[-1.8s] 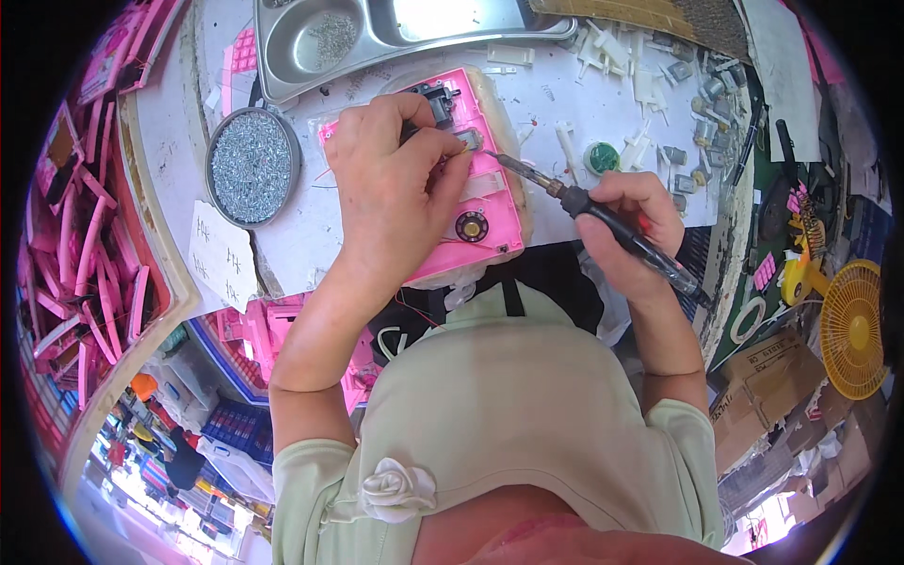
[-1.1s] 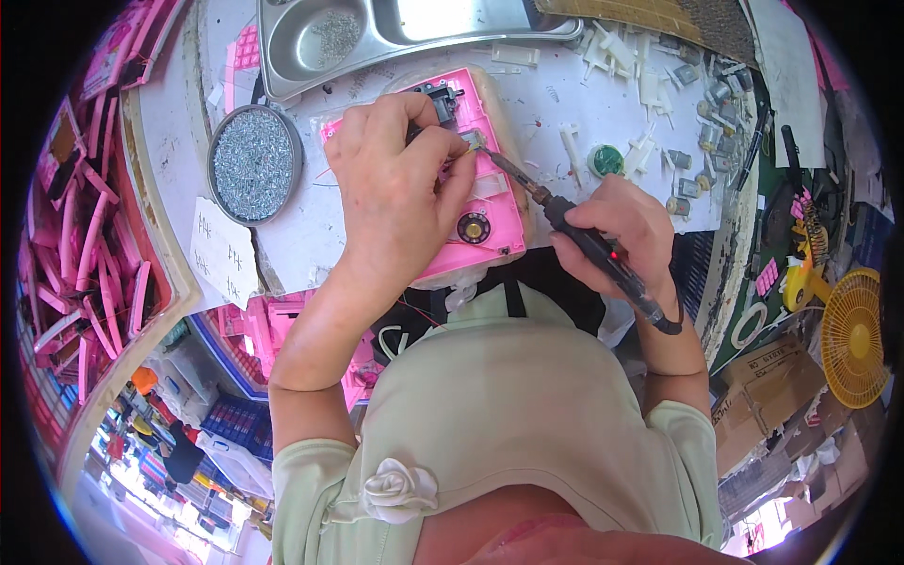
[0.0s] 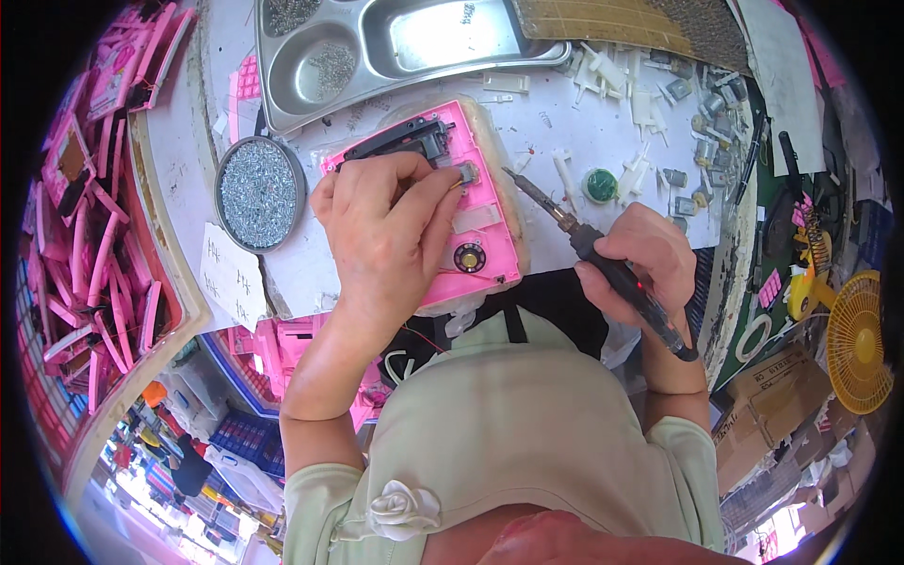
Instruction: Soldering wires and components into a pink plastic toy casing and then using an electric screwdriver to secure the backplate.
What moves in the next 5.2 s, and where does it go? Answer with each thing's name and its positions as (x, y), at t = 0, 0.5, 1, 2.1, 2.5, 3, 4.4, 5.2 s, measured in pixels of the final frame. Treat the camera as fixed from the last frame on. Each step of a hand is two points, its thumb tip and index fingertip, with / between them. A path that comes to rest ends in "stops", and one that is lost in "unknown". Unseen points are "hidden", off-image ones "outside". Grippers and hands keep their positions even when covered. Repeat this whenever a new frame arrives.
black soldering iron: (596, 254) (583, 238) (570, 234) (555, 245) (570, 248) (564, 244) (586, 237) (594, 222)
left hand: (446, 197)/(449, 178) (444, 184)/(448, 172) (450, 189)/(447, 183) (446, 187)/(447, 180) (446, 187)/(447, 179) (449, 187)/(448, 178) (448, 189)/(449, 177) (356, 226)/(347, 212)
right hand: (576, 258)/(599, 240) (563, 243)/(586, 224) (550, 241)/(566, 221) (564, 275)/(541, 250) (565, 262)/(553, 236) (547, 246)/(551, 230) (563, 242)/(586, 216) (575, 235)/(595, 200)

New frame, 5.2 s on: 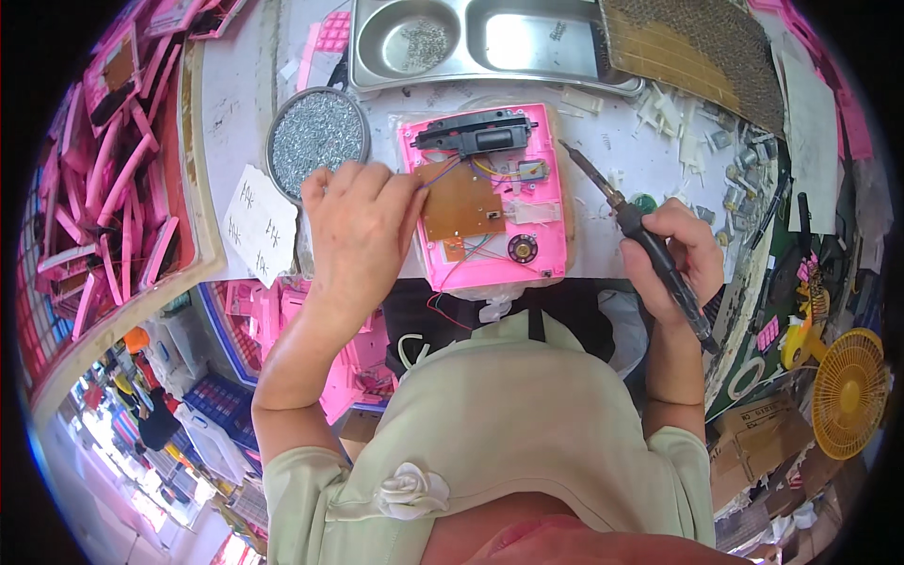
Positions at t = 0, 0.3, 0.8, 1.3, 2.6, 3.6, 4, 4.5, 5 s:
black soldering iron: (641, 237) (638, 233) (532, 124) (533, 174) (580, 238) (585, 233) (583, 227) (589, 232) (624, 242)
thin red wire: (441, 169) (440, 159) (477, 149) (488, 158) (472, 160) stops
left hand: (415, 197)/(412, 181) (423, 176)/(421, 165) (477, 166)/(480, 156) (472, 167)/(466, 159) (467, 167)/(456, 164) (471, 167)/(458, 163) (474, 166)/(460, 163) (476, 166)/(459, 162) (470, 167)/(457, 155)
right hand: (621, 246)/(647, 218) (616, 238)/(646, 207) (486, 156)/(496, 75) (516, 197)/(510, 155) (555, 236)/(560, 214) (564, 232)/(563, 212) (563, 223)/(561, 205) (569, 232)/(571, 211) (604, 239)/(613, 216)

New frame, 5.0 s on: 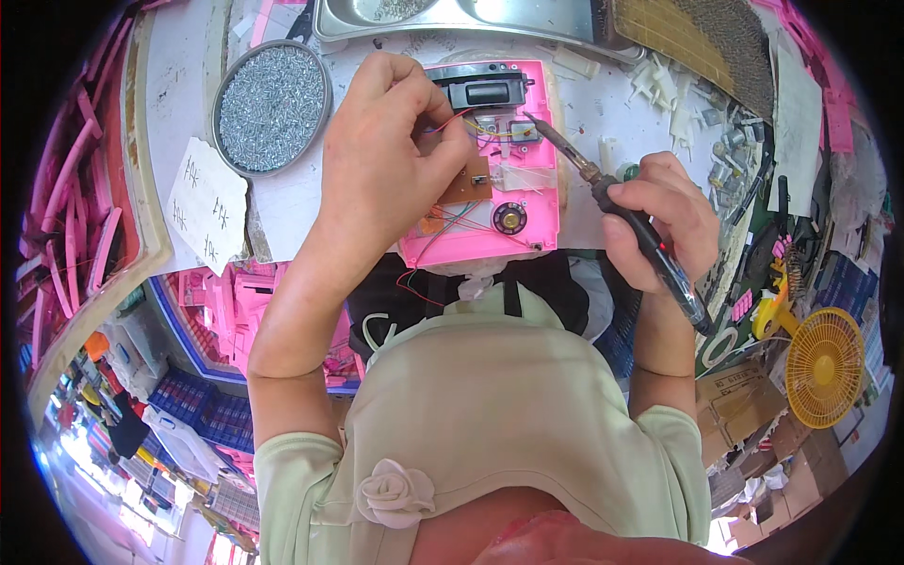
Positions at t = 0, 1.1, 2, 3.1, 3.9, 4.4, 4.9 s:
black soldering iron: (627, 215) (632, 150) (668, 274) (669, 273) (669, 273) (672, 273) (697, 276)
thin red wire: (458, 117) hidden (416, 118) stops
left hand: (449, 127)/(435, 113) (497, 165)/(489, 161) (489, 197)/(497, 184) (488, 201)/(500, 189) (488, 208)/(507, 195) (498, 214)/(497, 201) (494, 209)/(496, 197)
right hand: (602, 209)/(618, 186) (527, 162)/(536, 92) (618, 269)/(619, 246) (627, 268)/(631, 244) (609, 273)/(612, 242) (603, 272)/(605, 250) (603, 266)/(603, 239)

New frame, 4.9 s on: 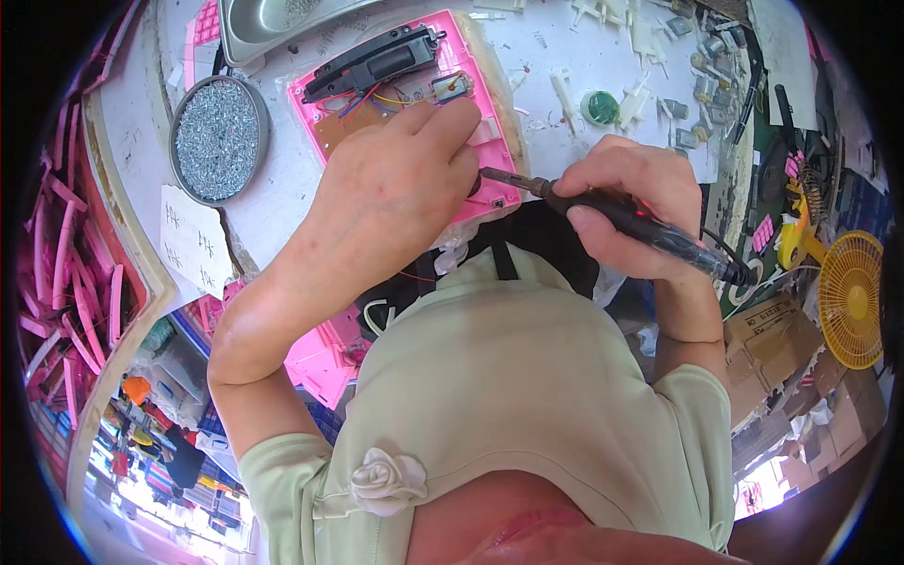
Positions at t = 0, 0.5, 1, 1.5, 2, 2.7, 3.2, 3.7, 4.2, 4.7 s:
black soldering iron: (610, 210) (760, 220) (827, 294) (825, 242) (819, 226) (819, 226) (819, 226) (819, 226) (819, 226) hidden
pink toy casing with electronics: (408, 130) (408, 130) (408, 130) (408, 130) (406, 132) (409, 133) (410, 136) (417, 130) (421, 133) (431, 131)
left hand: (447, 175)/(446, 163) (440, 179)/(442, 168) (426, 175)/(434, 156) (431, 175)/(440, 157) (384, 157)/(403, 136) (417, 180)/(442, 144) (415, 135)/(433, 95) (419, 136)/(433, 97) (418, 137)/(440, 97) (416, 122)/(426, 90)
right hand: (577, 213)/(567, 183) (764, 223)/(764, 186) (829, 292)/(830, 292) (826, 252)/(822, 249) (480, 201)/(500, 187) (471, 181)/(491, 175) (468, 92)/(497, 86) (475, 96)/(488, 86) (481, 94)/(502, 95) unknown

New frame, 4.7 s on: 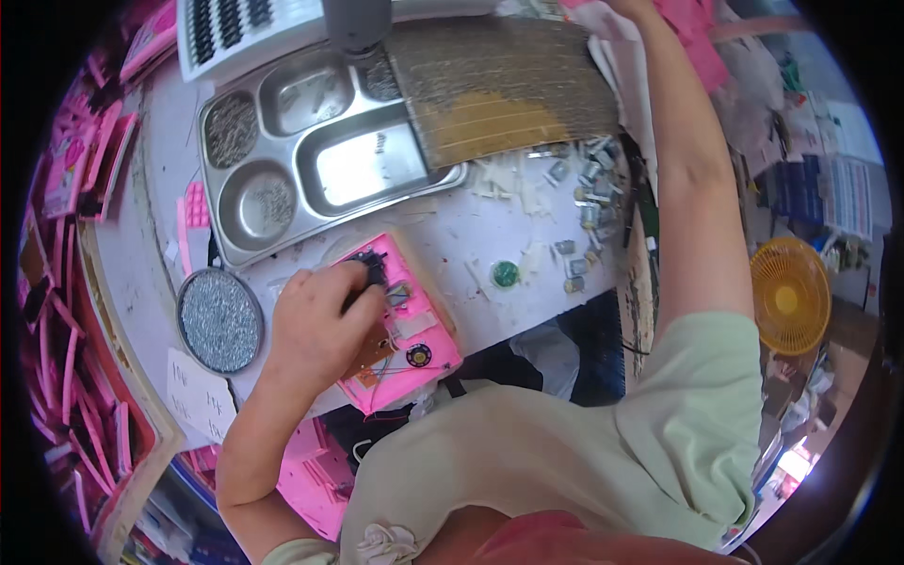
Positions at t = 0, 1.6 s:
left hand: (373, 319)/(377, 298) (390, 362)/(399, 346)

